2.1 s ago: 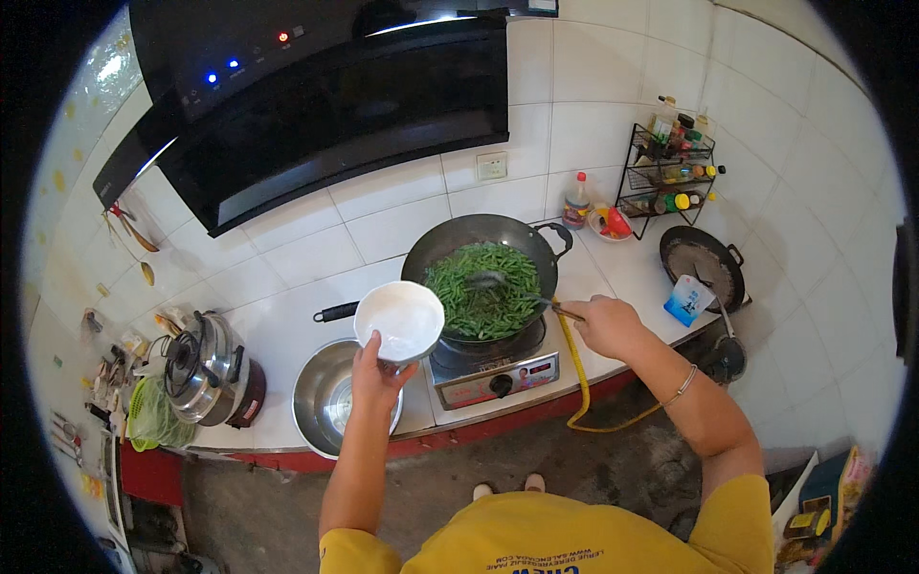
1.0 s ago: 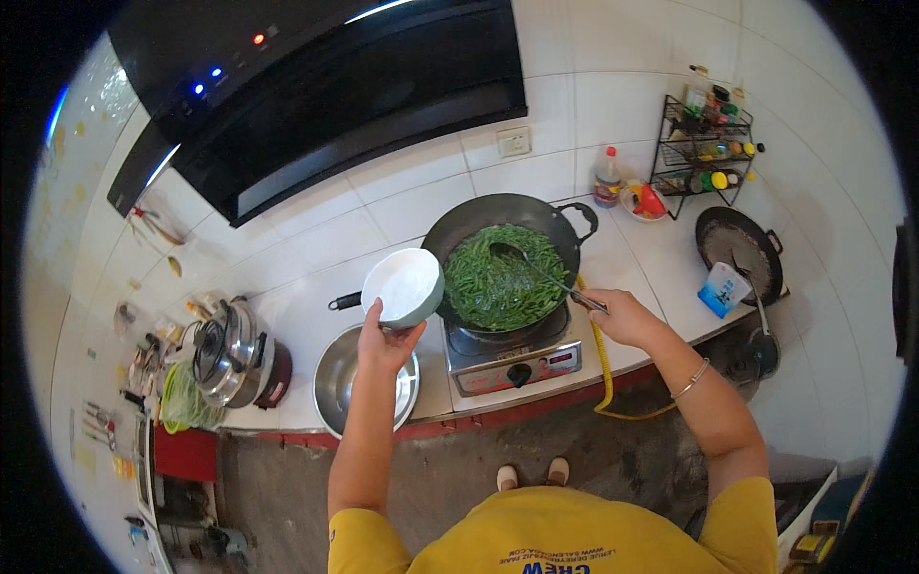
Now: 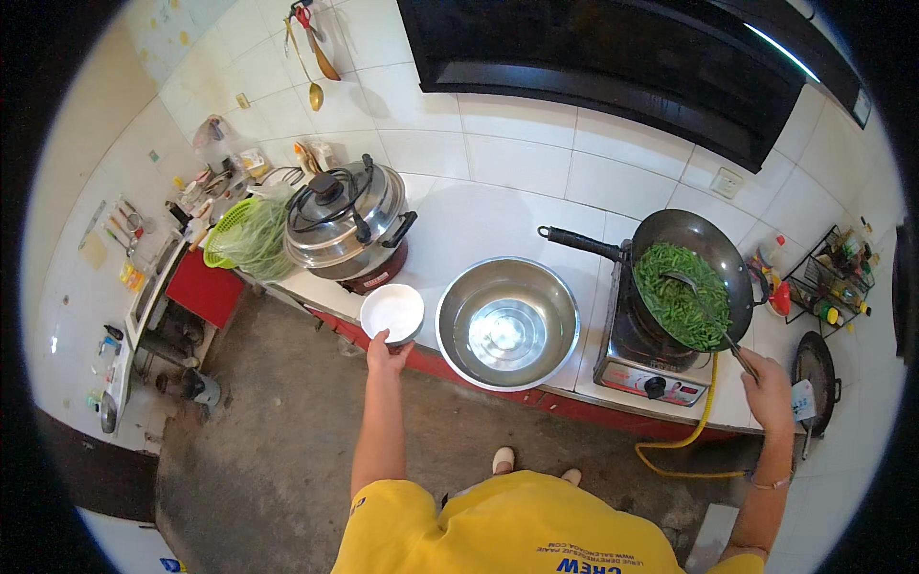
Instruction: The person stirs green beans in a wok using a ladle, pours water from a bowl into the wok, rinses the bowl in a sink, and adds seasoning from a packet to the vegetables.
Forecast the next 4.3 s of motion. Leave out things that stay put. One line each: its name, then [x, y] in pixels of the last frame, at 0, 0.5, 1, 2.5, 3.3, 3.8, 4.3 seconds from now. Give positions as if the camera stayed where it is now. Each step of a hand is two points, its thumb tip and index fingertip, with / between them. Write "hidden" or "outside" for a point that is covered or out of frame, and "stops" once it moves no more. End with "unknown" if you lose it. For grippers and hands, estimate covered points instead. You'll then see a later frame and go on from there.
small white bowl: [392, 314] [401, 303] [410, 303] stops
metal ladle with wooden handle: [714, 320] [688, 317] [678, 329] [739, 338] [725, 321] [735, 347] [727, 354]
left hand: [385, 329]/[388, 330] [392, 315]/[402, 321] [401, 312]/[397, 321] [571, 258]/[577, 227] [576, 260]/[581, 235] [576, 256]/[581, 229] [649, 296]/[658, 257]
right hand: [748, 378]/[747, 352] [700, 392]/[705, 366] [697, 402]/[700, 378] [758, 400]/[754, 376] [738, 383]/[734, 358] [741, 408]/[739, 385] [731, 388]/[759, 373]

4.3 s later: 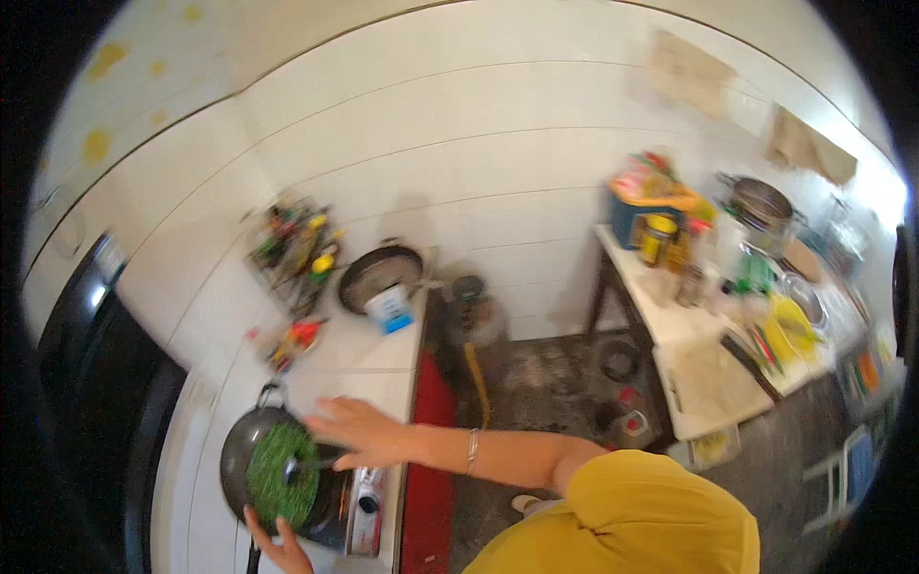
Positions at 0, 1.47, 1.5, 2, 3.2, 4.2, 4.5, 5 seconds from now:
yellow and red chicken seasoning packet: hidden [662, 172] [663, 169] [615, 138] [273, 381] [258, 386] [253, 409] [257, 420]
pink and white bag with green seal: [632, 182] [648, 172] [648, 172] [663, 174] stops
left hand: [284, 518]/[252, 505] [646, 214]/[640, 193] [646, 214]/[641, 192] [598, 175]/[582, 165] [303, 506]/[294, 500] [317, 475]/[312, 467] stops
right hand: [346, 451]/[330, 423] [654, 199]/[656, 204] [657, 194]/[658, 199] [632, 150]/[624, 150] [288, 348]/[295, 343] [274, 356]/[283, 351] [267, 377]/[276, 371] [272, 389]/[281, 383]

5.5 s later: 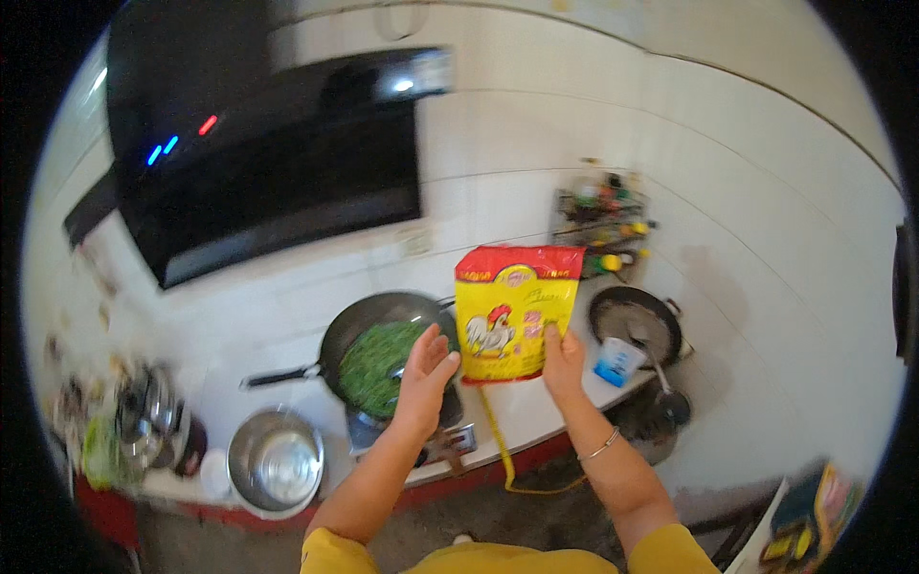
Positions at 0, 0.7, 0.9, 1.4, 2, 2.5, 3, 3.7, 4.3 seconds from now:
metal ladle with wooden handle: [442, 438] [442, 438] [442, 438] [442, 438] [442, 438] [442, 438] [442, 438] [436, 333] [445, 385]
yellow and red chicken seasoning packet: [513, 313] [833, 478] hidden hidden hidden [846, 472] hidden hidden hidden
pink and white bag with green seal: [833, 497] [833, 497] [833, 497] [836, 482] [836, 467] [836, 463] hidden hidden hidden
left hand: [455, 359]/[440, 336] [785, 461]/[788, 456] [794, 498]/[808, 490] [813, 491]/[825, 478] [808, 489]/[822, 470] [740, 479]/[751, 456] [418, 470]/[406, 433] [319, 494]/[304, 474] [366, 493]/[350, 477]
right hand: [547, 328]/[535, 328] [796, 507]/[789, 510] [811, 538]/[808, 539] [816, 539]/[814, 539] [823, 507]/[826, 506] [777, 464]/[783, 457] [498, 444]/[505, 414] [463, 372]/[459, 363] [508, 390]/[479, 382]

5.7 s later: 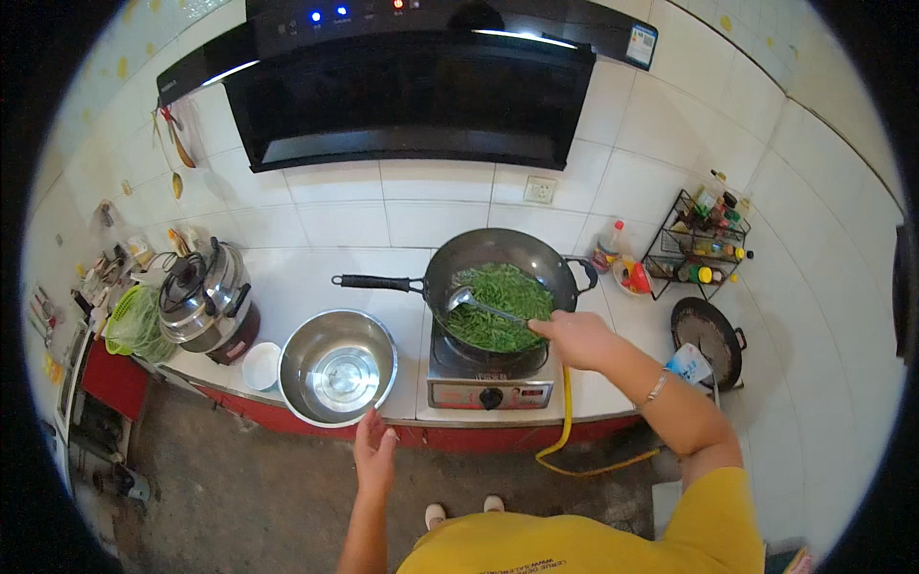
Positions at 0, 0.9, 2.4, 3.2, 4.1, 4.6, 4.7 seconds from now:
metal ladle with wooden handle: [497, 311] [569, 300] [561, 285] [540, 330] [509, 313] [507, 317] [522, 308]
left hand: [389, 433]/[371, 409] [385, 435]/[367, 412] [411, 428]/[392, 404] [379, 303]/[378, 273] [377, 296]/[378, 278] stops
right hand: [559, 340]/[538, 325] [589, 345]/[583, 329] [584, 333]/[577, 317] [615, 379]/[595, 360] [538, 359]/[539, 343] [542, 383]/[541, 354] [557, 376]/[559, 349]

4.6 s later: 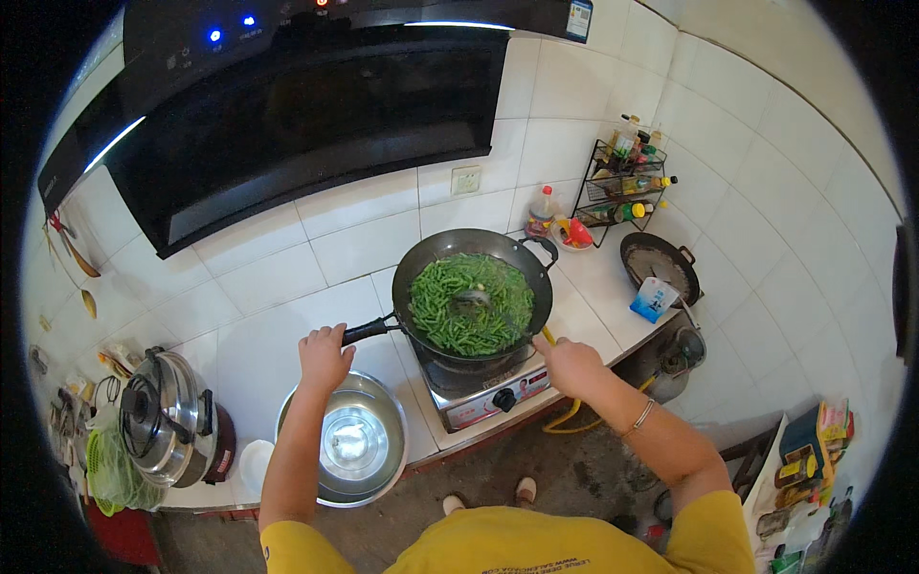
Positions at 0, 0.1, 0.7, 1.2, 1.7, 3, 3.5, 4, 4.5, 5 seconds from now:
metal ladle with wooden handle: [508, 321] [518, 307] [522, 298] [465, 294] [554, 328] [487, 292] [540, 324] [525, 304] [516, 311] [477, 296]
right hand: [558, 368]/[543, 342] [568, 356]/[557, 330] [562, 342]/[553, 322] [524, 329]/[504, 308] [634, 335]/[608, 332] [528, 323]/[516, 307] [625, 345]/[600, 335] [580, 340]/[566, 322] [565, 348]/[554, 330] [526, 328]/[510, 308]

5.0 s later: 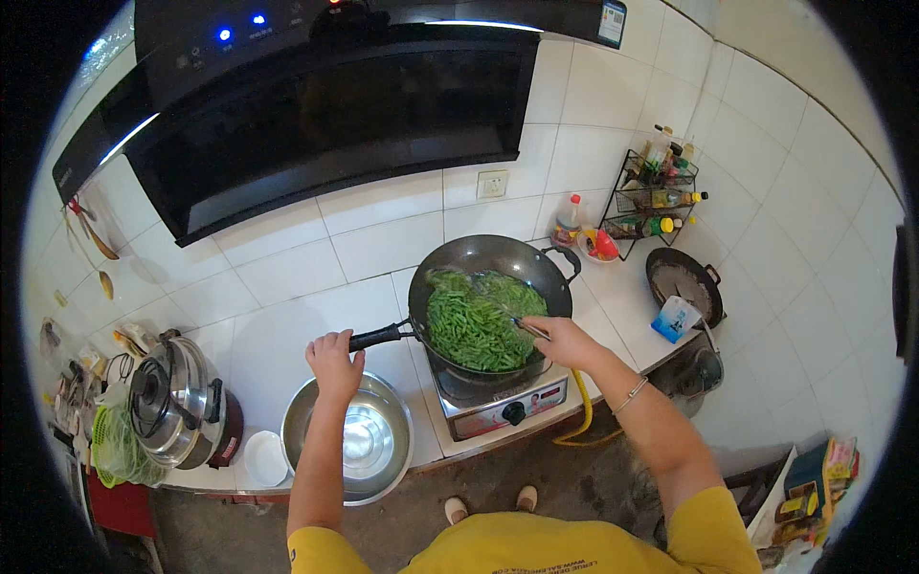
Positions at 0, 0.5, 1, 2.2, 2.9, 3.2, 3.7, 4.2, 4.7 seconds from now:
metal ladle with wooden handle: [494, 306] [551, 353] [558, 304] [530, 337] [482, 305] [527, 352] [544, 334] [537, 327] [502, 303]
left hand: [360, 354]/[350, 332] [358, 354]/[348, 333] [353, 357]/[341, 332] [360, 362]/[347, 333] [363, 359]/[356, 332] [368, 356]/[363, 329] [370, 358]/[363, 328] [366, 365]/[354, 333] [372, 371]/[358, 338]
right hand: [541, 342]/[526, 321] [634, 388]/[608, 373] [599, 360]/[591, 338] [557, 383]/[553, 359] [535, 348]/[518, 329] [608, 377]/[581, 364] [601, 378]/[586, 358] [582, 369]/[570, 353] [545, 339]/[530, 321]

